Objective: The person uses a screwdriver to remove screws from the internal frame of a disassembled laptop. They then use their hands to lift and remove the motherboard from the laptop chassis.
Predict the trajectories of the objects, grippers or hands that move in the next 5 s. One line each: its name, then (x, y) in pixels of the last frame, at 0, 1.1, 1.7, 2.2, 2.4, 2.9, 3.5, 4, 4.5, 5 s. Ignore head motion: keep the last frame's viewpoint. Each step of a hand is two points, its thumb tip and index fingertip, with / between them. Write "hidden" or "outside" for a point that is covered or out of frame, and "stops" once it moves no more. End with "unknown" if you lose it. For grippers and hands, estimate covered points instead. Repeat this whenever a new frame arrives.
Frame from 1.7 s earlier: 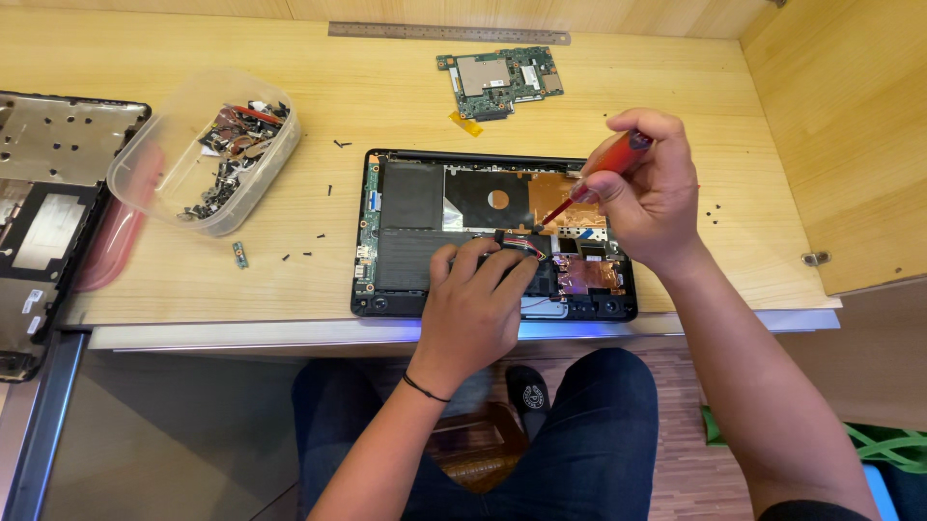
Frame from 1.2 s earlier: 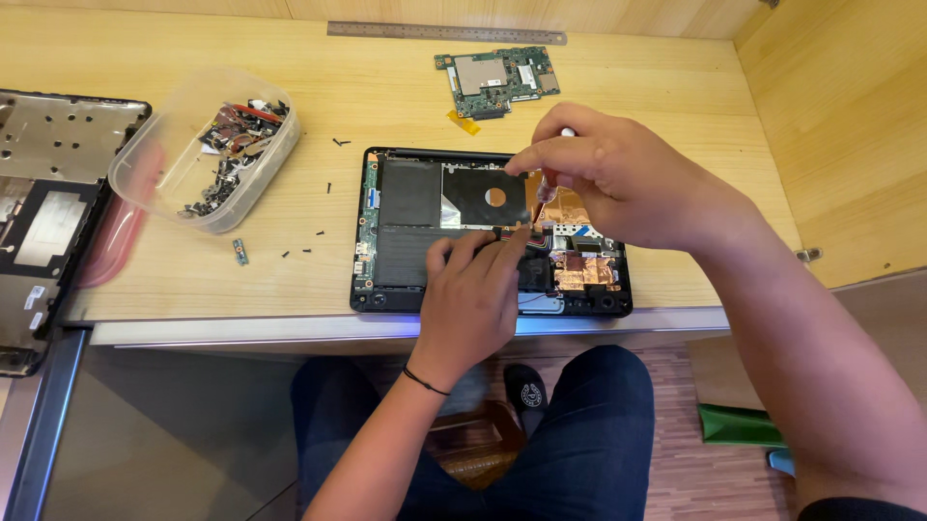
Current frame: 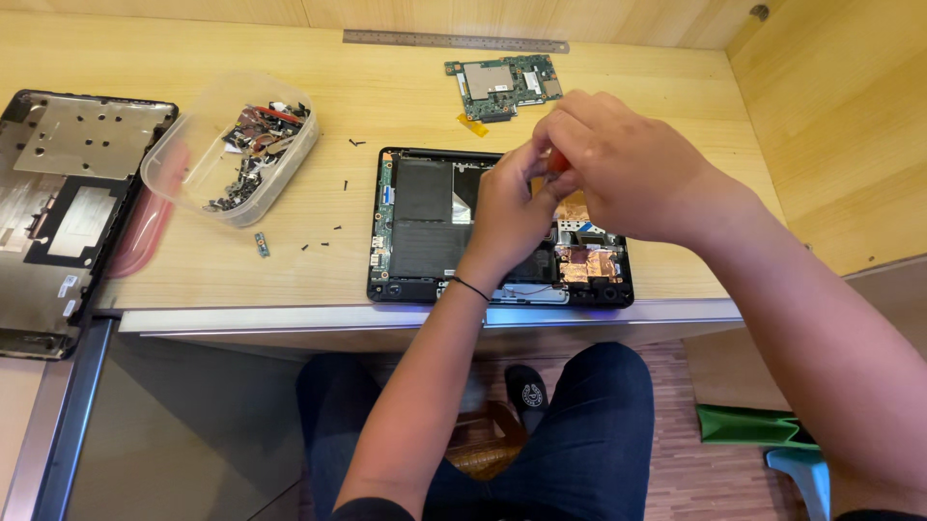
red-handled screwdriver: (558, 162) (564, 192) (561, 187) (555, 189) (551, 197) (557, 187) (672, 191) (672, 230) (663, 237) (657, 242)
left hand: (579, 175)/(569, 147) (495, 277)/(509, 267) (516, 297)/(514, 271) (521, 272)/(529, 243) (553, 215)/(545, 194) (549, 197)/(553, 201) (538, 277)/(540, 245) (543, 252)/(539, 231) (545, 239)/(545, 234) (541, 236)/(542, 232)
right hand: (588, 170)/(554, 160) (568, 196)/(581, 177) (567, 191)/(562, 183) (560, 173)/(592, 167) (526, 156)/(587, 167) (572, 175)/(565, 184) (731, 180)/(711, 184) (728, 231)/(705, 230) (717, 238)/(699, 235) (712, 241)/(694, 236)

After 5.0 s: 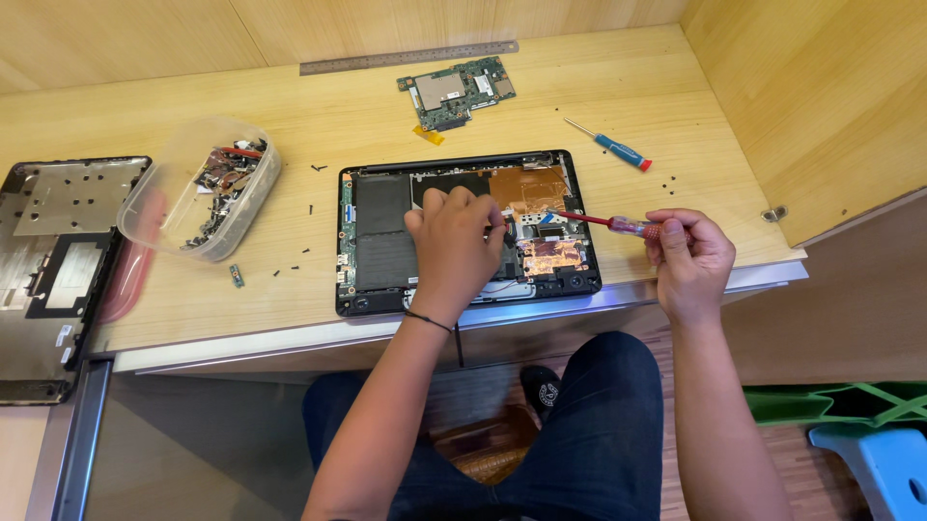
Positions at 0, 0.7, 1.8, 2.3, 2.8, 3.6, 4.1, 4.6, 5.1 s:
red-handled screwdriver: (617, 224) (626, 221) (654, 121) stops
green laptop motherboard: (456, 90) (456, 90) (456, 90) (456, 90) (461, 83) (478, 174) (477, 184) stops
left hand: (496, 233)/(495, 229) (490, 260)/(497, 239) (492, 258)/(498, 230) (455, 127)/(434, 60) (461, 125)/(459, 53) (456, 232)/(467, 151) (457, 234)/(463, 167) (429, 178)/(424, 141) (424, 180)/(416, 165)
right hand: (669, 216)/(653, 214) (677, 217)/(662, 212) (671, 136)/(670, 123) (664, 135)/(657, 113) (670, 132)/(656, 112) (664, 131)/(657, 111) (665, 132)/(661, 111) (658, 138)/(658, 118) (660, 137)/(661, 119)

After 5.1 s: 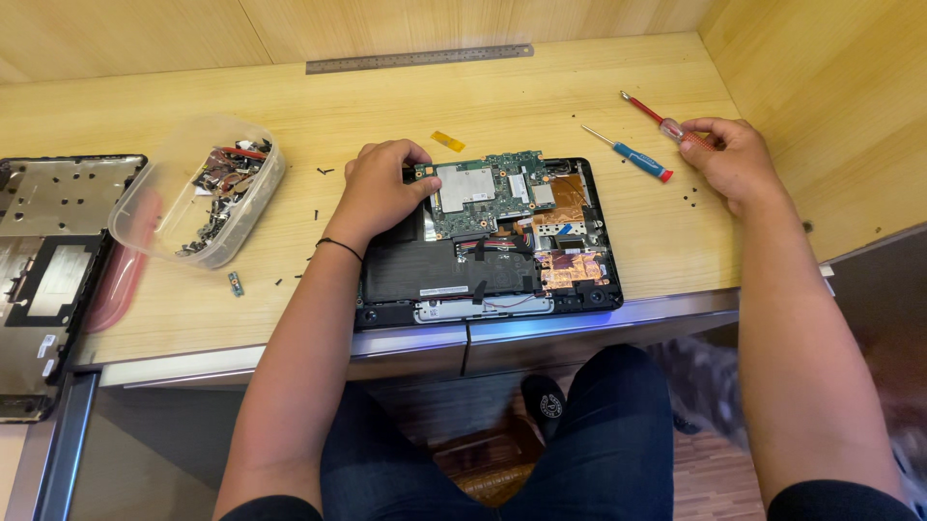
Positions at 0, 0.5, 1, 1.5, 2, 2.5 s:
green laptop motherboard: (490, 191) (484, 183) (487, 173) (473, 181) (469, 174) (475, 187)
left hand: (437, 184)/(429, 169) (438, 165)/(429, 151) (438, 156)/(433, 142) (418, 168)/(418, 151) (414, 152)/(417, 137) (415, 153)/(415, 136)
right hand: (680, 146)/(681, 127) (679, 144)/(681, 129) (688, 141)/(688, 119) (567, 191)/(555, 170) (584, 176)/(577, 159) (593, 131)/(569, 133)

